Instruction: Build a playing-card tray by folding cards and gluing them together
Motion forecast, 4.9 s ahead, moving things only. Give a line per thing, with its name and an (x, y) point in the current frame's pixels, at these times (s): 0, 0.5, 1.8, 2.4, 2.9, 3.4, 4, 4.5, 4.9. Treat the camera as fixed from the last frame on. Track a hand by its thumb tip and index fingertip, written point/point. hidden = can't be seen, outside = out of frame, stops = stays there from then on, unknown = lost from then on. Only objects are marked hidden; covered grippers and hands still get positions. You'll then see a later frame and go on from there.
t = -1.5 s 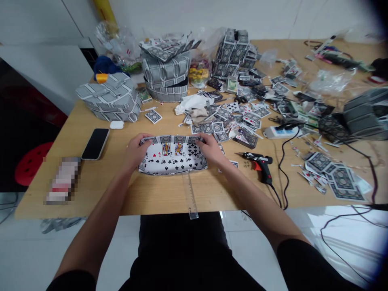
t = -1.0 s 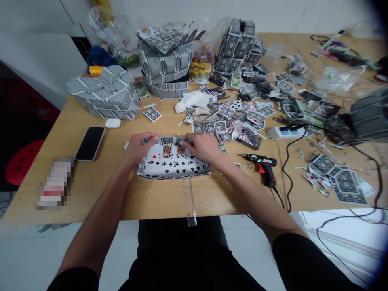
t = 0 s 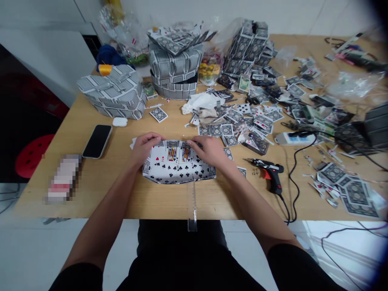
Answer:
playing-card tray: (179, 162) (179, 162) (180, 156) (181, 146) stops
clear plastic ruler: (192, 207) (192, 207) (192, 207) (192, 207) (190, 195) (263, 180) hidden hidden hidden
folded joker card: (241, 172) (241, 172) (241, 172) (241, 172) (241, 172) (241, 172) (241, 172) (233, 178) (209, 179)
flat spade playing card: (133, 144) (133, 144) (144, 139) (143, 140) (136, 135) (138, 135) (143, 137) (135, 133) (138, 133)
left hand: (162, 138)/(164, 140) (160, 136)/(164, 141) (146, 138)/(145, 136) (145, 137)/(143, 133) (129, 126)/(127, 128) (130, 126)/(129, 128) (136, 127)/(133, 129) (130, 127)/(123, 125) (134, 129)/(127, 124)
right hand: (188, 142)/(188, 146) (188, 142)/(187, 145) (186, 178)/(185, 178) (191, 162)/(182, 154) (198, 227)/(180, 214) (270, 214)/(276, 215) (238, 162)/(227, 150) (229, 181)/(224, 166) (206, 188)/(200, 168)

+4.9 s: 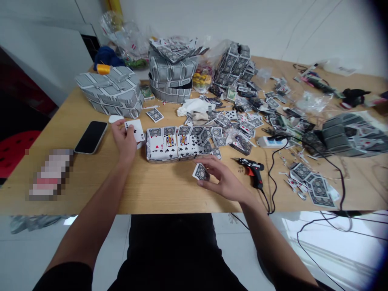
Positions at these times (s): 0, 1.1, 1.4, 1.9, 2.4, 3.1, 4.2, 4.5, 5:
folded joker card: (202, 173) (201, 173) (180, 187) (172, 182) (171, 178) (169, 179) stops
left hand: (132, 126)/(125, 121) (134, 128)/(129, 120) (137, 130)/(134, 123) (138, 130)/(140, 125) (142, 131)/(142, 126) (144, 131)/(143, 127) (143, 132)/(143, 126) (141, 131)/(138, 123) (136, 130)/(132, 122)
right hand: (199, 180)/(194, 162) (196, 158)/(185, 176) (176, 174)/(170, 188) (171, 173)/(159, 179) (172, 168)/(161, 174) (169, 168)/(161, 174) stops

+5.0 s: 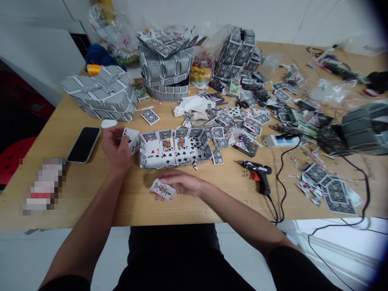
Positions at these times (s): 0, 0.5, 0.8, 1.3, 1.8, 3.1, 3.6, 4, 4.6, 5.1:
folded joker card: (163, 190) (159, 194) (169, 199) (170, 196) (170, 196) (170, 196) (170, 196) (170, 196) (163, 197) (169, 200)
flat spade playing card: (130, 139) (136, 138) (139, 139) (142, 137) (143, 137) (143, 137) (145, 137) (141, 140) (140, 139) (138, 139)
left hand: (128, 136)/(123, 128) (137, 137)/(137, 133) (142, 141)/(143, 133) (141, 141)/(139, 138) (142, 140)/(142, 142) (143, 139)/(145, 139) (143, 139)/(144, 135) stops
right hand: (162, 181)/(155, 185) (153, 205)/(149, 192) (160, 207)/(157, 200) (154, 135)/(151, 132) (153, 136)/(153, 138) (160, 136)/(163, 136) (161, 137)/(159, 132) (154, 195)/(150, 195) (160, 213)/(153, 192) (168, 200)/(161, 187)

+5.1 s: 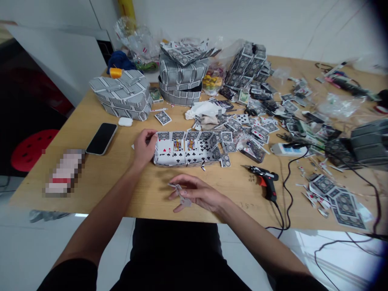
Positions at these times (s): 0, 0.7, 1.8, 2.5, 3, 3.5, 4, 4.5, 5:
folded joker card: (180, 194) (182, 188) (180, 185) (178, 181) (178, 186) (190, 191) stops
left hand: (156, 135)/(156, 134) (143, 129)/(145, 129) (151, 137)/(153, 135) stops
right hand: (181, 193)/(173, 181) (184, 179)/(169, 183) (180, 176)/(170, 178) (178, 171)/(169, 178) (173, 185)/(165, 186) (185, 197)/(184, 180) (224, 180)/(222, 183) (260, 176)/(261, 173) (260, 185)/(266, 185)

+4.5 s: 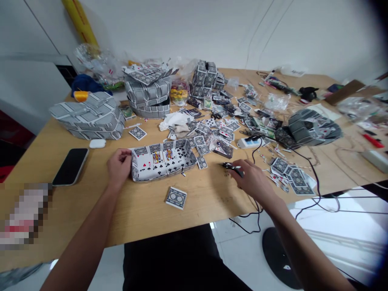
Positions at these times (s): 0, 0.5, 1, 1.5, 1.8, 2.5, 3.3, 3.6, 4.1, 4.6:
black and red glue gun: (235, 169) (234, 170) (230, 171) (228, 169) (228, 167) (222, 172) (218, 180) stops
right hand: (230, 170)/(231, 168) (234, 178)/(238, 177) (230, 180)/(234, 179) (229, 178)/(235, 178) (225, 177)/(239, 176) (221, 179)/(231, 179) (224, 172)/(229, 177) (227, 126)/(226, 127) (230, 111)/(234, 110) (228, 115)/(230, 109)

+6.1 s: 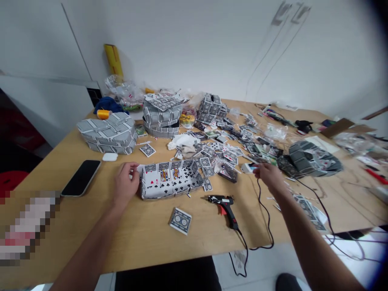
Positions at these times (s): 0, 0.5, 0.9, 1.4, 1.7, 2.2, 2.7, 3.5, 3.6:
black and red glue gun: (224, 205) (224, 205) (224, 205) (224, 205) (224, 205) (224, 205) (229, 210) (181, 233) (181, 233)
translucent glue stick: hidden (239, 182) (219, 202) outside outside (251, 213) (245, 224) (232, 253) (231, 243)
left hand: (135, 170)/(138, 166) (164, 183)/(165, 175) (175, 218)/(177, 227) outside/(188, 283) (171, 272)/outside outside (212, 289)/outside (190, 245)/(192, 244) (189, 245)/(193, 246)

